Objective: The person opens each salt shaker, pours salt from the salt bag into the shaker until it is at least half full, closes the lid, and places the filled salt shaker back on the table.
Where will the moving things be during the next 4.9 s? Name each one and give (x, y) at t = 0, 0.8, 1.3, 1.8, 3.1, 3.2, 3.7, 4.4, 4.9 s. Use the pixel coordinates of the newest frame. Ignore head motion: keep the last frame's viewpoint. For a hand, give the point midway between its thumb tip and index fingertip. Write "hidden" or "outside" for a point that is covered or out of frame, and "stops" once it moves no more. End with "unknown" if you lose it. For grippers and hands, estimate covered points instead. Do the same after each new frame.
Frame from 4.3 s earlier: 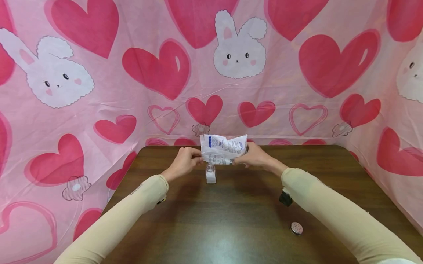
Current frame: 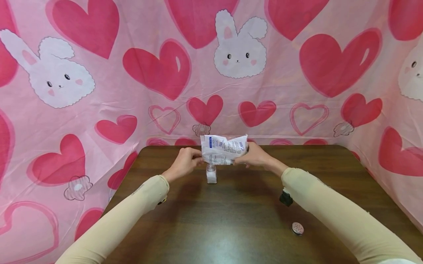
white printed salt bag: (224, 150) (224, 150) (224, 150) (224, 150) (226, 151) (226, 151) (227, 151) (230, 152) (233, 153)
left hand: (204, 161) (204, 160) (204, 160) (204, 160) (204, 160) (204, 160) (206, 158) (208, 157) (210, 154)

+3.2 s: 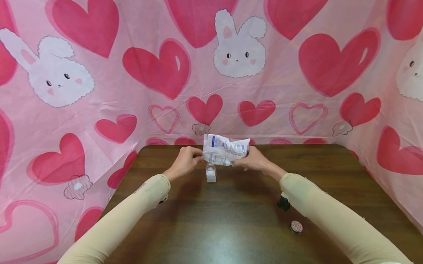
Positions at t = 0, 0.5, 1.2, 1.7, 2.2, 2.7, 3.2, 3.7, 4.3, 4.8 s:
white printed salt bag: (225, 150) (227, 150) (230, 151) (233, 152) (236, 154) (238, 156) (242, 159) (245, 161) (249, 164) (256, 167)
left hand: (204, 159) (205, 157) (208, 156) (210, 154) (214, 150) (218, 147) (226, 144) (231, 144) (238, 146) (248, 147)
right hand: (235, 161) (234, 162) (235, 164) (236, 162) (238, 162) (238, 168) (247, 177) (252, 180) (252, 182) (255, 183)

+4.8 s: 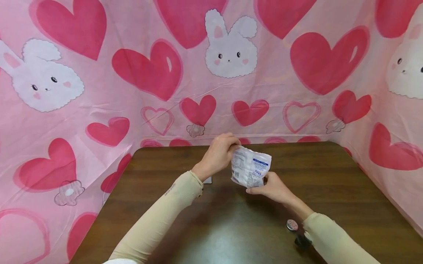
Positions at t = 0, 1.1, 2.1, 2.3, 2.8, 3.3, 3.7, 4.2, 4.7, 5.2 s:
white printed salt bag: (250, 167) (253, 175) (259, 180) (261, 178) (268, 174) (277, 170) (282, 169) (285, 171) stops
left hand: (241, 147) (251, 154) (258, 150) (251, 150) (265, 173) (276, 173) (280, 173) (281, 176) stops
right hand: (250, 183) (259, 175) (263, 166) (264, 162) (273, 158) (282, 157) (290, 161) (297, 164) (299, 166) (302, 170)

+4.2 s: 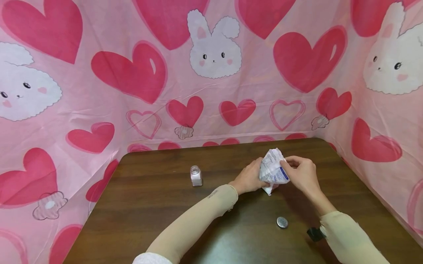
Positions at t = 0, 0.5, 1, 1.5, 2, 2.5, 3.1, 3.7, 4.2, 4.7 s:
left hand: (269, 174) (268, 175) (269, 177) (268, 176) (265, 174) (264, 174) (262, 181) (224, 192) (213, 196) (195, 187)
right hand: (284, 162) (286, 164) (289, 167) (292, 169) (293, 168) (294, 168) (297, 169) (286, 180) (276, 197) (273, 213)

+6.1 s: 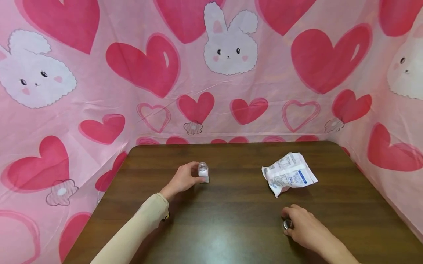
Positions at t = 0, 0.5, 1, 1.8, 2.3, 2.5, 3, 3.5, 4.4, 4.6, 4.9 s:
round metal shaker lid: (288, 224) (286, 224) (286, 224) (279, 215) (269, 203) (267, 200) (260, 190) (252, 181) (237, 173) (231, 170) (224, 169)
right hand: (284, 230) (284, 230) (283, 230) (277, 221) (268, 209) (267, 207) (259, 195) (250, 186) (235, 176) (230, 174) (222, 173)

